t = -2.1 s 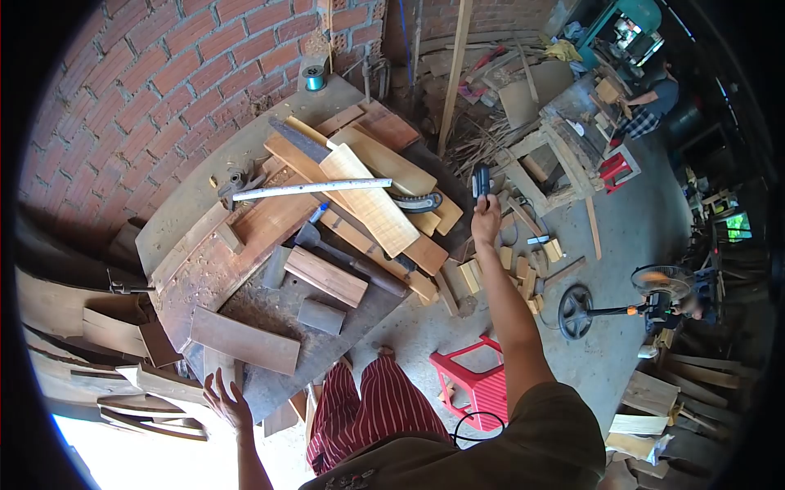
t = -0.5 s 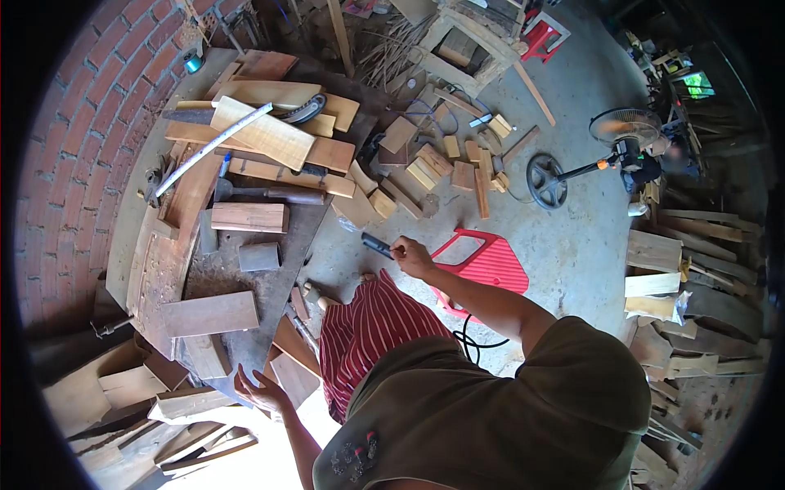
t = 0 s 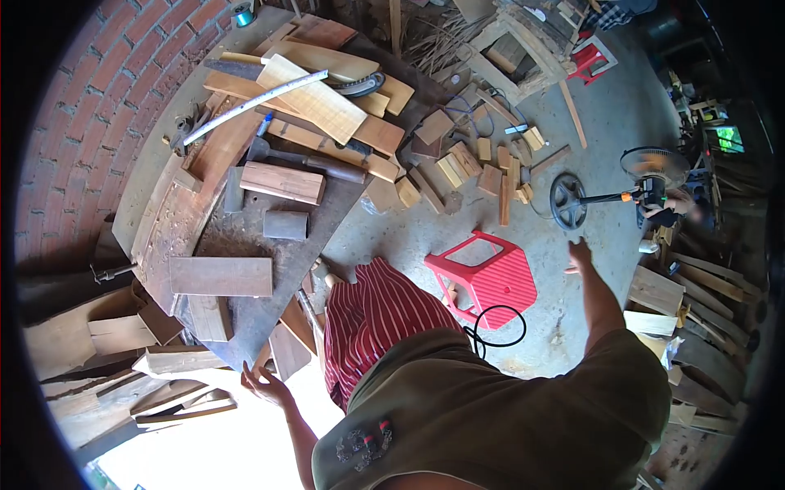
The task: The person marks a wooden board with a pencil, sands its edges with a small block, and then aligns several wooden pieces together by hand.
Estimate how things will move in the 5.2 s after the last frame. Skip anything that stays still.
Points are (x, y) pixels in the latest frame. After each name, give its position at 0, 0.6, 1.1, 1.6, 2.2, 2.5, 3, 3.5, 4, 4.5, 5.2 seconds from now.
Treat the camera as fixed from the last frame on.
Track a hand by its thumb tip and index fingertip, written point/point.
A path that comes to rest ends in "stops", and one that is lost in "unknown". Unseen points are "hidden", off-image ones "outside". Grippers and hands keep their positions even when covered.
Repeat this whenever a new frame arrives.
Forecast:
flat reddish-brown wooden board: (221, 276) (221, 276) (214, 276) (209, 275) (206, 271) (206, 274) stops
small dark gray sanding block: (286, 224) (286, 224) (252, 257) (234, 255) (247, 251) (234, 249) (233, 257) (218, 255) (211, 254) (209, 255) (224, 254)
left hand: (257, 368)/(242, 361) (251, 349)/(235, 343) (221, 285)/(220, 289) (222, 279)/(220, 293) (221, 278)/(219, 291) (224, 277)/(218, 293) (223, 276)/(220, 291) (225, 274)/(220, 291) (227, 275)/(221, 291) (225, 280)/(219, 287) (232, 314)/(227, 312)
right hand: (568, 241)/(578, 236) (306, 212)/(301, 205) (254, 276)/(236, 253) (232, 273)/(217, 251) (247, 266)/(228, 249) (234, 261)/(216, 247) (237, 271)/(212, 255) (214, 268)/(191, 256) (214, 273)/(189, 259) (215, 274)/(193, 263) (230, 273)/(203, 262)

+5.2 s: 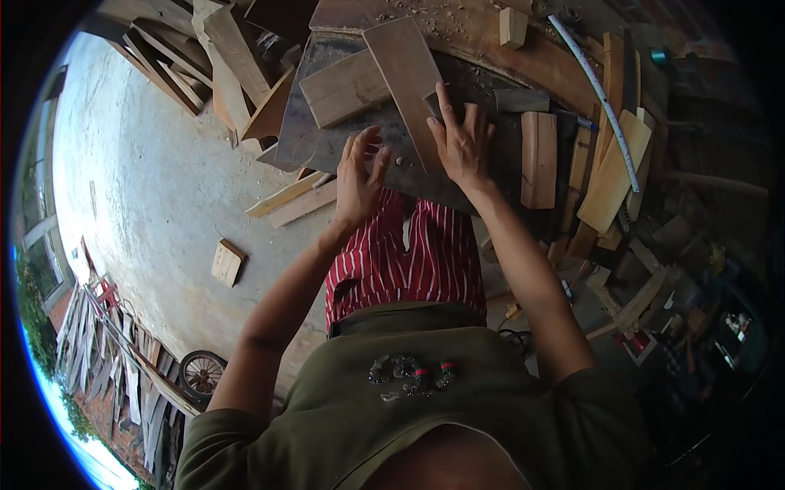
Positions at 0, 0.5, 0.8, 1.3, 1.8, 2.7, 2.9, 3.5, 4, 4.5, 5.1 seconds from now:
flat reddish-brown wooden board: (416, 93) (413, 86) (409, 86) (411, 88) (412, 86) (416, 87) (415, 87) (398, 86) (370, 84) stops
small dark gray sanding block: (449, 105) (424, 26) (432, 40) (401, 12) (411, 15) (411, 3) (416, 40) (490, 134) (484, 110) (458, 71) (431, 72)
left hand: (387, 148)/(377, 130) (415, 105)/(390, 97) (416, 106)/(391, 98) (413, 104)/(389, 95) (415, 104)/(390, 95) (421, 105)/(396, 99) (421, 104)/(395, 94) (395, 92)/(382, 92) (378, 116)/(383, 117) (373, 50)/(364, 50) (376, 52)/(370, 53)
right hand: (430, 121)/(440, 85) (402, 39)/(427, 6) (414, 57)/(429, 24) (396, 1)/(392, 4) (405, 10)/(402, 10) (403, 21)/outside (409, 60)/(416, 23) (473, 145)/(489, 118) (474, 115)/(490, 95) (450, 72)/(448, 60) (430, 76)/(426, 61)

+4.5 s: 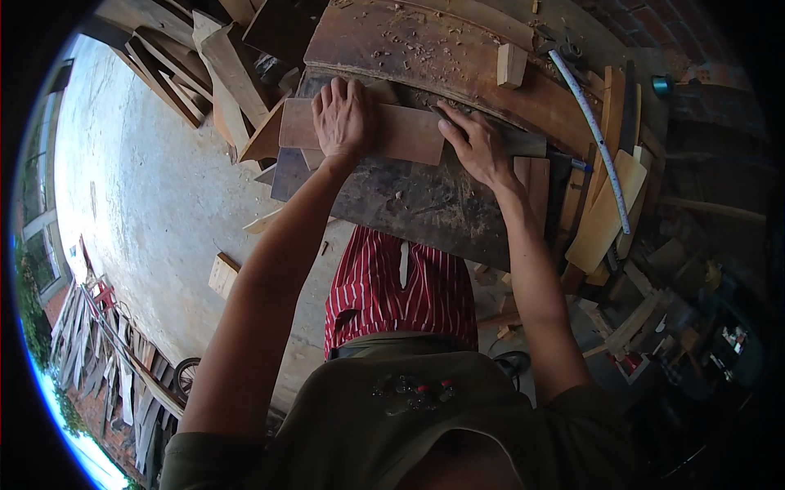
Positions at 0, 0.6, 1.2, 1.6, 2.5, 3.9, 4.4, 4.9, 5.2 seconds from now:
small dark gray sanding block: (451, 118) (424, 118) (451, 110) (451, 126) (452, 138) (449, 136) (446, 161) (450, 114) (449, 129)
right hand: (443, 121)/(442, 104) (422, 124)/(420, 105) (452, 115)/(445, 110) (447, 128)/(446, 118) (458, 138)/(456, 125) (429, 142)/(459, 119) (436, 157)/(446, 135) (450, 111)/(442, 105) (449, 129)/(441, 136)

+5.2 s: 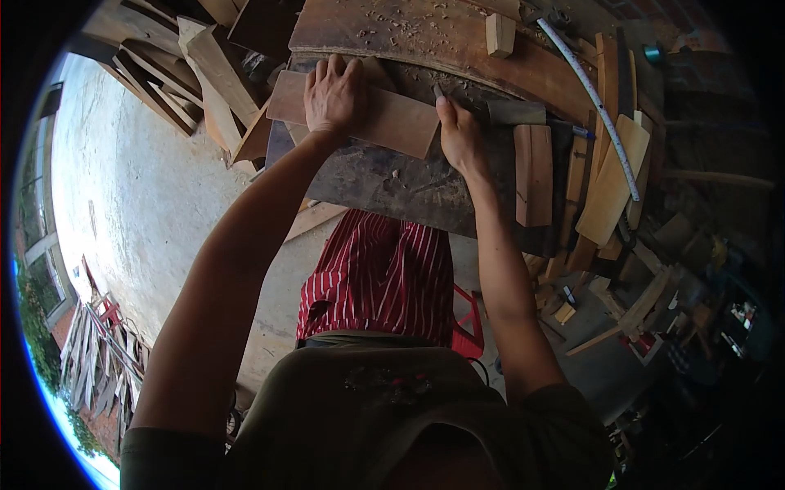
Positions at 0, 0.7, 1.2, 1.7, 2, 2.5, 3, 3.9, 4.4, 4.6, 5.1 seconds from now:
flat reddish-brown wooden board: (353, 113) (354, 116) (351, 117) (358, 116) (356, 117) (361, 116) (356, 117) (356, 117) (414, 144) (436, 132) (485, 89)
small dark gray sanding block: (442, 99) (444, 124) (421, 124) (442, 126) (438, 134) (459, 128) (447, 134) (472, 126) (521, 153) (557, 129) (564, 85)
left hand: (361, 78)/(356, 73) (366, 80)/(361, 75) (369, 85)/(368, 78) (374, 82)/(372, 76) stops
right hand: (441, 98)/(434, 109) (445, 119)/(432, 127) (418, 133)/(421, 109) (441, 133)/(441, 114) (435, 141)/(435, 122) (464, 127)/(466, 110) (439, 139)/(454, 112) (473, 127)/(463, 116) (534, 152)/(517, 124) (581, 135)/(560, 86) (579, 91)/(556, 51)

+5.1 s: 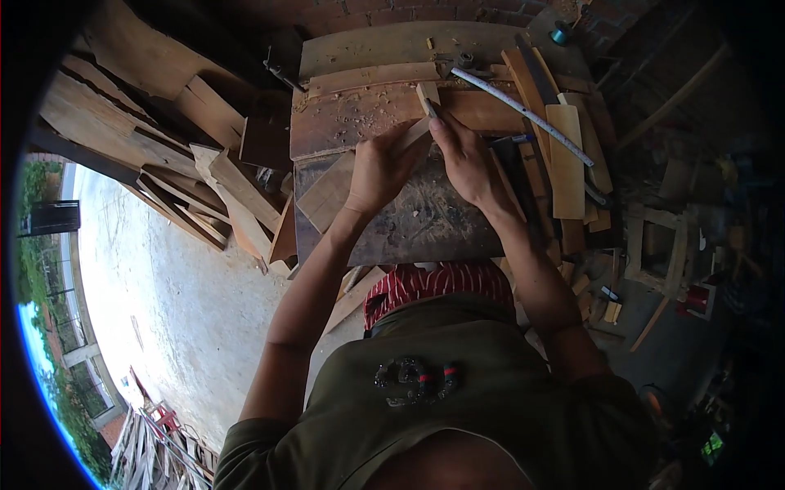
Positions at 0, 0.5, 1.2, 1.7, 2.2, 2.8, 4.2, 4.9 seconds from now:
flat reddish-brown wooden board: (405, 145) (427, 134) (439, 126) (418, 130) (422, 117) (406, 117) (409, 116) (409, 126)
small dark gray sanding block: (437, 119) (434, 95) (450, 88) (421, 91) (417, 74) (414, 100) (411, 69) (399, 83)
left hand: (418, 148)/(414, 121) (434, 129)/(436, 117) (454, 125)/(447, 100) (428, 113)/(421, 108) (440, 121)/(415, 89) (431, 130)/(398, 94) (426, 123)/(412, 94) (416, 134)/(410, 96)
right hand: (436, 119)/(430, 101) (434, 97)/(431, 84) (443, 86)/(447, 85) (412, 101)/(421, 77) (407, 70)/(406, 71) (414, 110)/(413, 83) (404, 76)/(409, 55) (396, 90)/(410, 73)

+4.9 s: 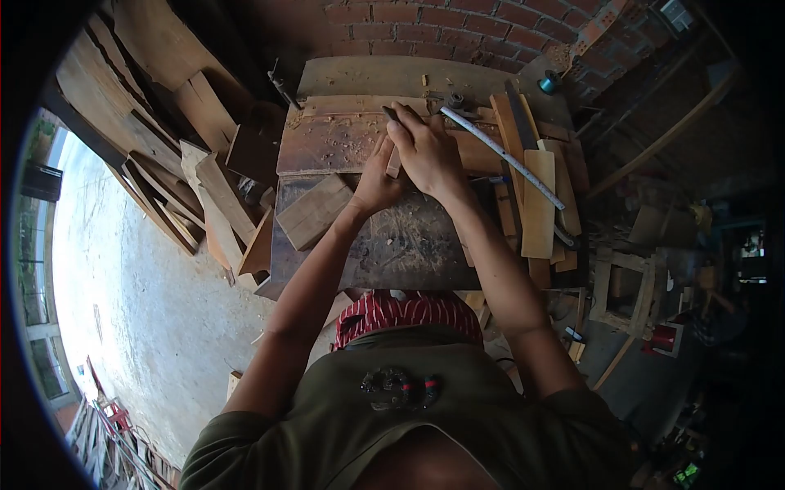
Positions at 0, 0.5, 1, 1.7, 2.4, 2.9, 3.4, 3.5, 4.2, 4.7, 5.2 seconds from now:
flat reddish-brown wooden board: (397, 157) (372, 177) (374, 196) (374, 207) (342, 190) (370, 222) (353, 220) (350, 218) (321, 216) (311, 221) (309, 216)
small dark gray sanding block: (399, 116) hidden hidden hidden hidden (389, 223) (389, 223) (389, 223) (353, 190) (249, 184) (241, 226)
left hand: (403, 165)/(403, 129) (366, 170)/(371, 147) (316, 138)/(326, 125) (303, 155)/(315, 150) (342, 202)/(350, 208) (349, 238)/(345, 242) (289, 216)/(300, 212) (295, 204)/(298, 203) (300, 250)/(288, 254) (329, 256)/(327, 255) (326, 255)/(324, 254)
right hand: (393, 122)/(407, 108) (402, 180)/(408, 158) (397, 191)/(406, 178) (453, 192)/(445, 217) (380, 240)/(382, 246) (420, 157)/(424, 151) (412, 218)/(407, 215) (403, 228)/(400, 228) (392, 214)/(391, 188) (284, 184)/(276, 170) (296, 208)/(286, 194)

